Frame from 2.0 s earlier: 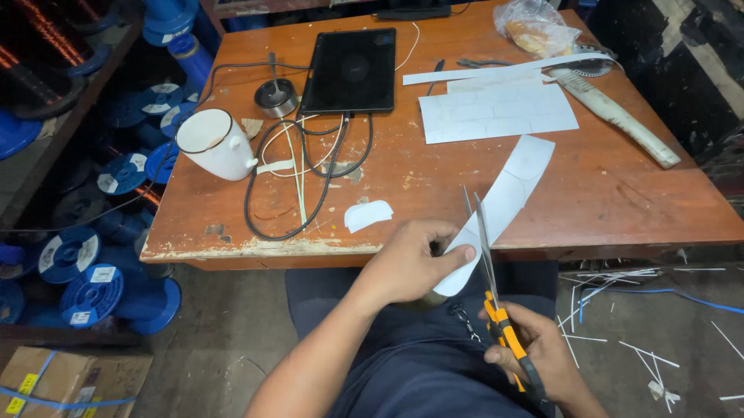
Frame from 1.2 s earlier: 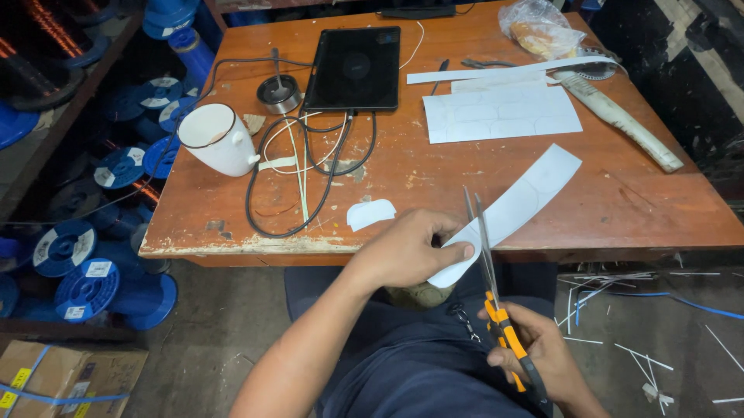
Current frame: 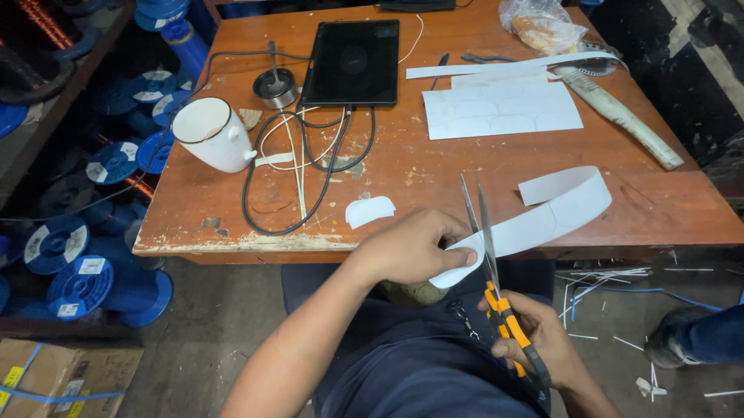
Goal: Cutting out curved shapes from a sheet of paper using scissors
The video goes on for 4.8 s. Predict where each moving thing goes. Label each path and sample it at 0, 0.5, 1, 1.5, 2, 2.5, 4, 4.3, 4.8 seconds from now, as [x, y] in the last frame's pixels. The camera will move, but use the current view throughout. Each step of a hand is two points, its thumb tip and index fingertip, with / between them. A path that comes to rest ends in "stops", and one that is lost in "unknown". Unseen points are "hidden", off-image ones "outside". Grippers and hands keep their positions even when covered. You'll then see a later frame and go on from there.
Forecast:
orange and black scissors: [495, 295] [492, 280] [485, 265] [480, 258] [488, 265] [530, 291] [560, 337] [557, 315] [547, 317]
white paper strip with traced curves: [556, 217] [558, 214] [553, 206] [555, 222] [556, 236] hidden [478, 227] [495, 217] [486, 209]
rounded white paper cutout: hidden hidden [457, 215] [384, 198] [376, 203] stops
left hand: [471, 256]/[447, 262] [468, 237]/[462, 241] [462, 214]/[445, 218] [386, 193]/[397, 174] [369, 202]/[356, 194] [574, 259]/[599, 192] [534, 240]/[522, 211] [569, 230]/[551, 199] [546, 215]/[530, 195]
right hand: [487, 347]/[480, 310] [483, 323]/[479, 295] [470, 299]/[470, 279] [473, 295]/[469, 274] [495, 301]/[480, 276] [545, 320]/[506, 303] [548, 410]/[534, 343] [546, 374]/[530, 320] [538, 381]/[527, 325]

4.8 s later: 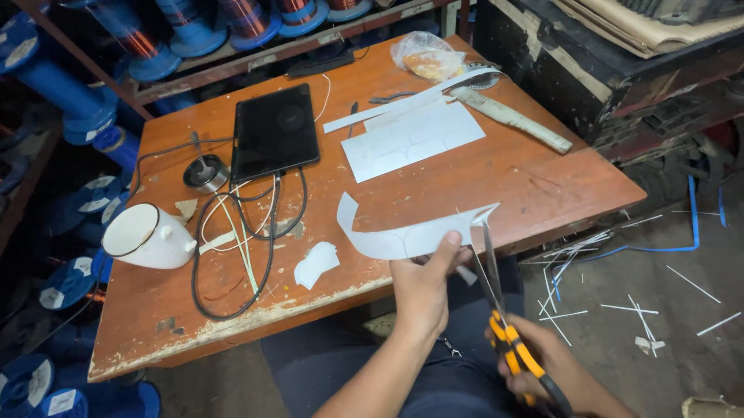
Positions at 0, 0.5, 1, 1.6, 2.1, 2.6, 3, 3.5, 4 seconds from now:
orange and black scissors: [500, 319] [513, 337] [488, 294] [481, 278] [480, 276] [479, 277] [480, 279] [479, 281] [480, 285]
white paper strip with traced curves: [405, 242] [362, 223] [393, 234] [405, 244] [404, 246] [403, 245] [399, 240] [393, 235] [390, 228]
left hand: [454, 234]/[440, 218] [403, 211]/[391, 201] [444, 229]/[429, 215] [459, 235]/[447, 222] [459, 235]/[448, 230] [457, 235]/[445, 223] [454, 237]/[445, 235] [449, 239]/[438, 244] [445, 240]/[442, 243]
right hand: [506, 386]/[487, 332] [543, 398]/[515, 332] [492, 355]/[479, 317] [484, 336]/[468, 297] [475, 330]/[466, 293] [474, 328]/[466, 295] [473, 328]/[468, 299] [472, 329]/[469, 303] [474, 334]/[470, 305]

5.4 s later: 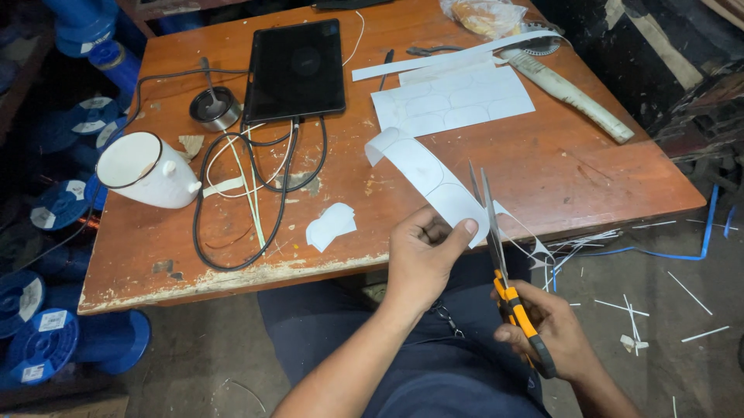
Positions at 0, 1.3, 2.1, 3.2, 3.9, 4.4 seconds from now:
white paper strip with traced curves: [428, 176] [436, 186] [443, 182] [445, 182] [451, 179] [457, 181]
left hand: [473, 222]/[471, 217] [477, 225]/[473, 240] [475, 228]/[479, 232] [470, 227]/[454, 243] [473, 226]/[463, 247] [473, 227]/[450, 249]

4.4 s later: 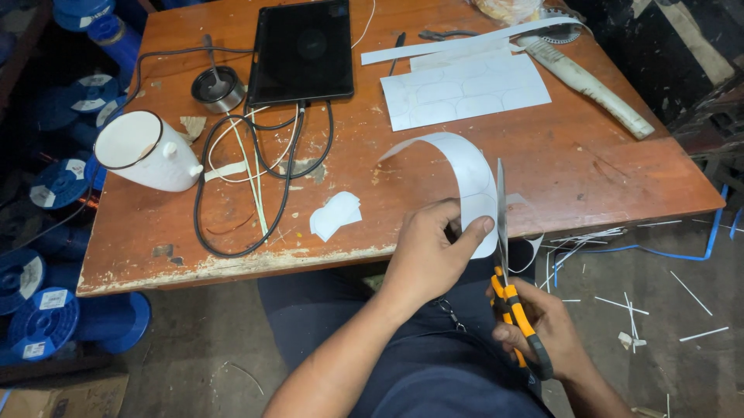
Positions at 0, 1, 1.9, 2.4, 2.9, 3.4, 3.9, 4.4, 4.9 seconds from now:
white paper strip with traced curves: [472, 172] [467, 164] [467, 146] [471, 170] [469, 168] [480, 170] [484, 163] [487, 171] [489, 183]
left hand: [487, 221]/[461, 243] [487, 223]/[460, 165] [486, 224]/[461, 164] [481, 223]/[471, 194] [478, 229]/[479, 213] [483, 240]/[485, 222] [483, 241]/[482, 224] [472, 239]/[476, 228] [463, 240]/[471, 229]

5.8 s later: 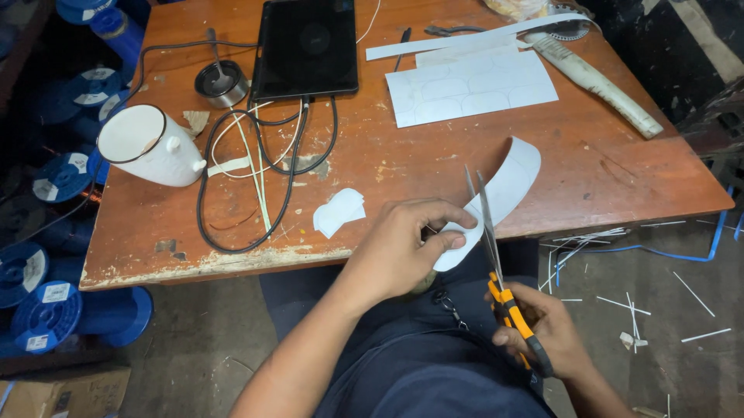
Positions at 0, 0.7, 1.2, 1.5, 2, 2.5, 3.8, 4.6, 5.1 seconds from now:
orange and black scissors: [499, 284] [497, 276] [497, 278] [497, 277] [486, 266] [480, 261] [573, 261] [584, 289] [491, 323]
white paper strip with traced curves: [505, 192] [510, 195] [522, 208] [525, 209] [528, 199] [543, 185] [559, 184] [423, 209] [339, 207]
rounded white paper cutout: hidden hidden hidden hidden [456, 227] [425, 216] [335, 207] stops
left hand: [459, 236]/[472, 227] [467, 249]/[482, 239] [458, 240]/[477, 238] [458, 235]/[477, 237] [452, 222]/[469, 224] [421, 214]/[440, 206] [498, 250]/[501, 208] [406, 231]/[391, 183] [401, 203]/[384, 190]
right hand: [491, 335]/[487, 300] [487, 325]/[481, 295] [489, 331]/[485, 296] [488, 326]/[485, 294] [477, 310]/[476, 284] [469, 305]/[471, 280] [570, 327]/[540, 270] [556, 367]/[538, 280] [484, 330]/[467, 325]

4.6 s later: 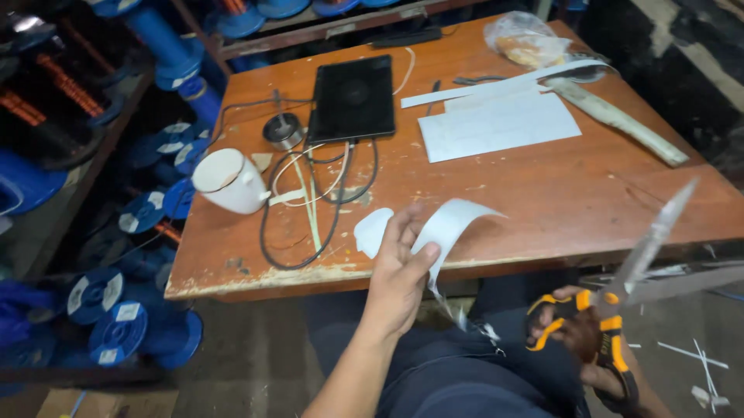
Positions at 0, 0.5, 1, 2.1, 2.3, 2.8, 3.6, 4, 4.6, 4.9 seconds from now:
orange and black scissors: [604, 302] [523, 346] [504, 288] [501, 289] [500, 289] [503, 293] [503, 300] stops
white paper strip with traced curves: [448, 223] [380, 220] [425, 244] [402, 260] [398, 257] [397, 245] [405, 229] [415, 227] [399, 195] [413, 205]
left hand: [435, 244]/[422, 207] [430, 221]/[416, 211] [476, 243]/[463, 238] [472, 245]/[455, 233] [472, 244]/[455, 233] [467, 242]/[455, 250] [461, 245]/[450, 241] [457, 245]/[445, 233] [455, 241]/[442, 238] [458, 239]/[442, 244]
right hand: [581, 375]/[561, 296] [516, 353]/[499, 348] [498, 352]/[488, 299] [497, 347]/[484, 305] [497, 347]/[485, 306] [495, 345]/[488, 309] [496, 351]/[490, 317] stops

